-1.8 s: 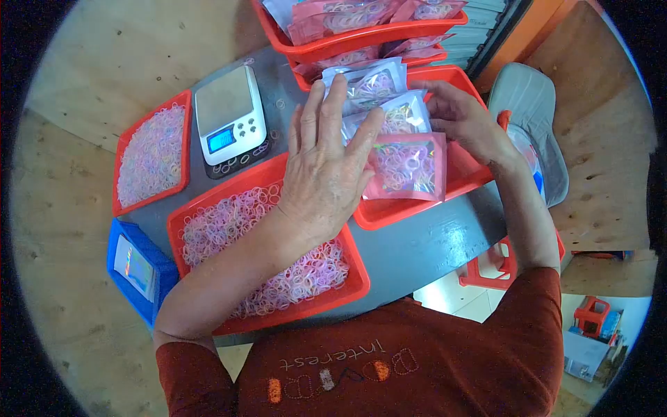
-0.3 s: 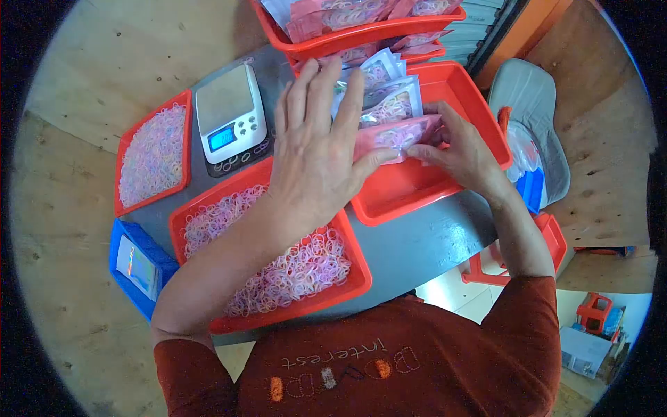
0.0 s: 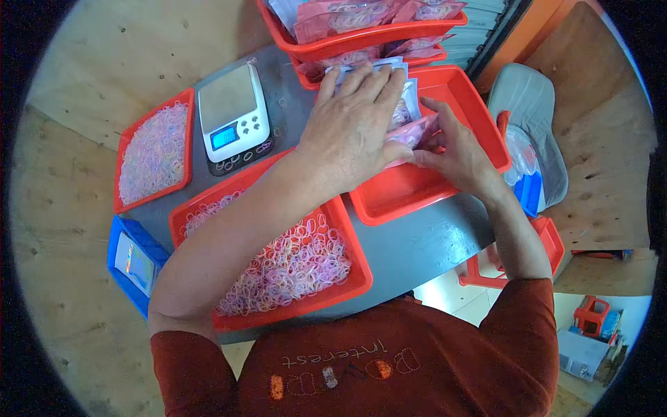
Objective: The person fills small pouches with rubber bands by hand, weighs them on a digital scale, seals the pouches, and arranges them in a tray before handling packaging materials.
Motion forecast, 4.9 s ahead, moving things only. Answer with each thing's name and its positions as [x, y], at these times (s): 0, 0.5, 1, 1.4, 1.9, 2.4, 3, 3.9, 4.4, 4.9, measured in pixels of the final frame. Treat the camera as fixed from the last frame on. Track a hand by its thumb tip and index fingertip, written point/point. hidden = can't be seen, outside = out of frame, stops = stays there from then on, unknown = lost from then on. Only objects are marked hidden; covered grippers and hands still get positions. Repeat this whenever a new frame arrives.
pink pouch filled with rubber bands: [409, 136] [394, 155] [401, 161] [399, 164] [395, 169] stops
empty lavender pouch: [137, 265] [137, 265] [137, 265] [137, 265] [139, 263] [119, 305] [236, 345] [291, 364] [394, 193] [387, 202]
bunch of filled silvery pouches: [388, 85] [379, 104] [364, 103] stops
left hand: [404, 148]/[399, 68] [372, 170]/[366, 74] [232, 289]/[195, 236] [130, 302]/[115, 292] [150, 284]/[142, 276] [121, 323]/[115, 323] [231, 361]/[225, 369] [252, 371]/[240, 376] [189, 325]/[176, 322] [184, 309]/[180, 307]
right hand: [407, 154]/[421, 110] [404, 164]/[418, 105] [415, 187]/[433, 118] [283, 256]/[279, 239] [305, 269]/[305, 264] [391, 242]/[385, 233] [373, 321]/[367, 315] [317, 345]/[293, 349] [400, 248]/[400, 231] [390, 253]/[389, 238]

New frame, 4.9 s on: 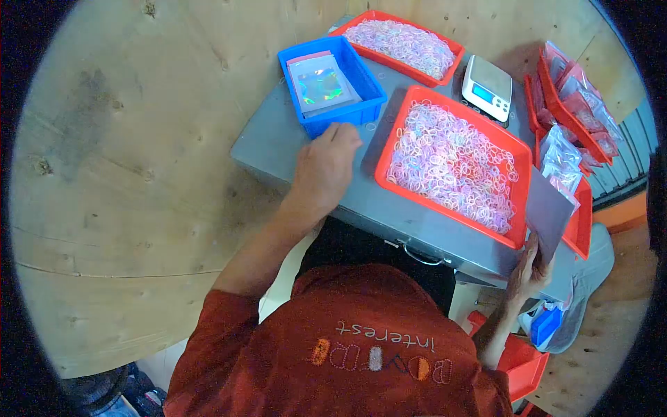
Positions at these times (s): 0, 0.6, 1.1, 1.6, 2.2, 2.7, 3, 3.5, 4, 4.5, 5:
empty lavender pouch: [548, 211] [549, 215] [550, 215] [551, 216] [550, 217] [550, 217] [548, 218] [548, 221] stops
blue plastic bin of empty pouches: [330, 85] [330, 85] [330, 85] [330, 85] [330, 85] [330, 85] [330, 85] [330, 85] [335, 76] [315, 85] [315, 85]
left hand: [356, 145]/[353, 140] [372, 137]/[374, 128] [375, 138]/[381, 122] [347, 149]/[349, 135] [350, 146]/[350, 142] [400, 140]/[397, 131] [428, 144]/[434, 135] [423, 174]/[449, 155] [346, 115]/[344, 99] [361, 78]/[364, 69] [386, 75]/[381, 74]

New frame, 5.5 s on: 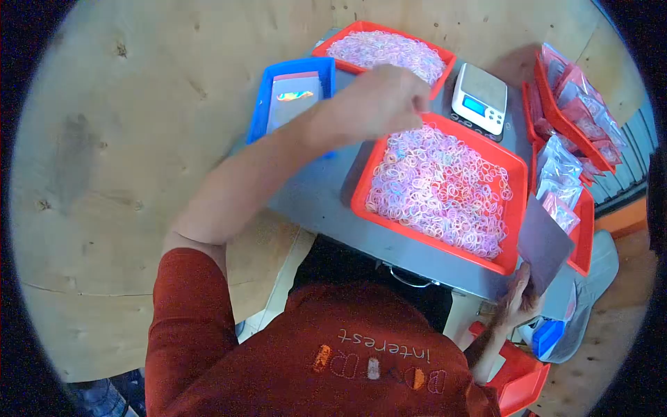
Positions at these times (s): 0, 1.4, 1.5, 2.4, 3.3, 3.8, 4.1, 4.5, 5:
blue plastic bin of empty pouches: [293, 105] [293, 105] [293, 105] [293, 105] [296, 105] [313, 120] [329, 106] stops
left hand: [415, 117]/[416, 109] [320, 173]/[319, 169] [320, 174]/[319, 170] [398, 178]/[399, 171] [322, 143]/[309, 120] [337, 183]/[317, 163] [268, 118]/[263, 104] [291, 76]/[293, 71] [280, 94]/[278, 95]

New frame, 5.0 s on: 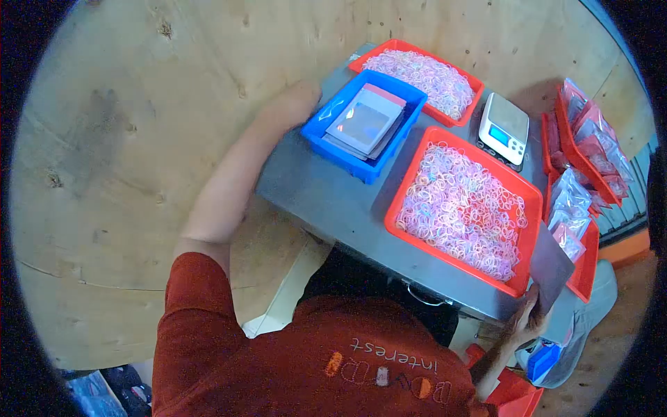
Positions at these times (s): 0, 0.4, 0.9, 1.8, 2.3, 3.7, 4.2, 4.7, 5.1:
left hand: [315, 104]/[312, 104] [309, 103]/[304, 102] [325, 110]/[316, 109] [484, 189]/[479, 179] [476, 166]/[475, 164] [474, 159]/[467, 156] [421, 123]/[424, 109] [411, 122]/[409, 111] [400, 118]/[400, 115]

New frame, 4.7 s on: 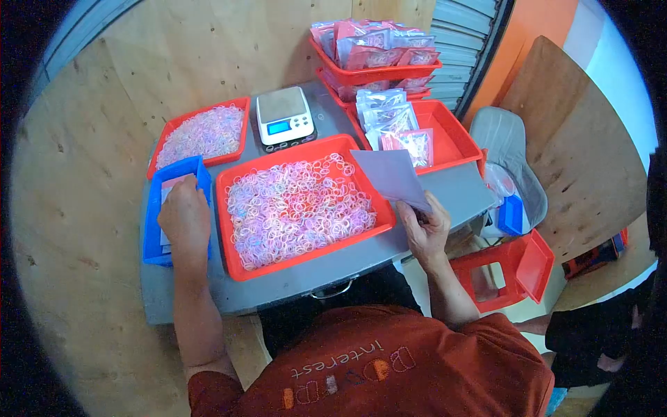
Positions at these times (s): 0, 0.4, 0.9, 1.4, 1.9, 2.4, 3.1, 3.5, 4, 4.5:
left hand: [197, 190]/[191, 183] [187, 195]/[187, 192] [228, 176]/[222, 175] [240, 181]/[233, 183] stops

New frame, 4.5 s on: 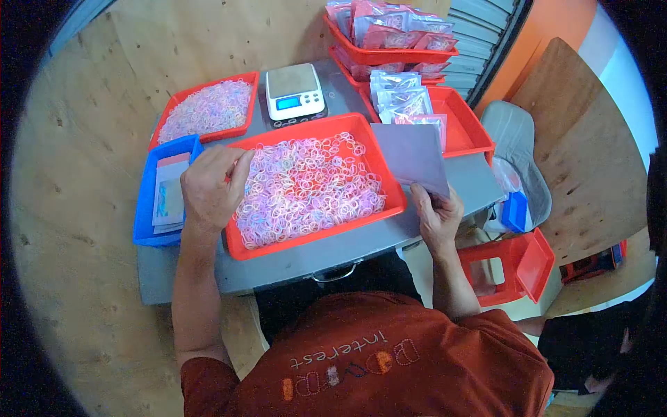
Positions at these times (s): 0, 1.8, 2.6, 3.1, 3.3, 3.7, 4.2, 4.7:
right hand: [413, 188]/[414, 178] [420, 182]/[419, 193] [419, 182]/[421, 199] stops

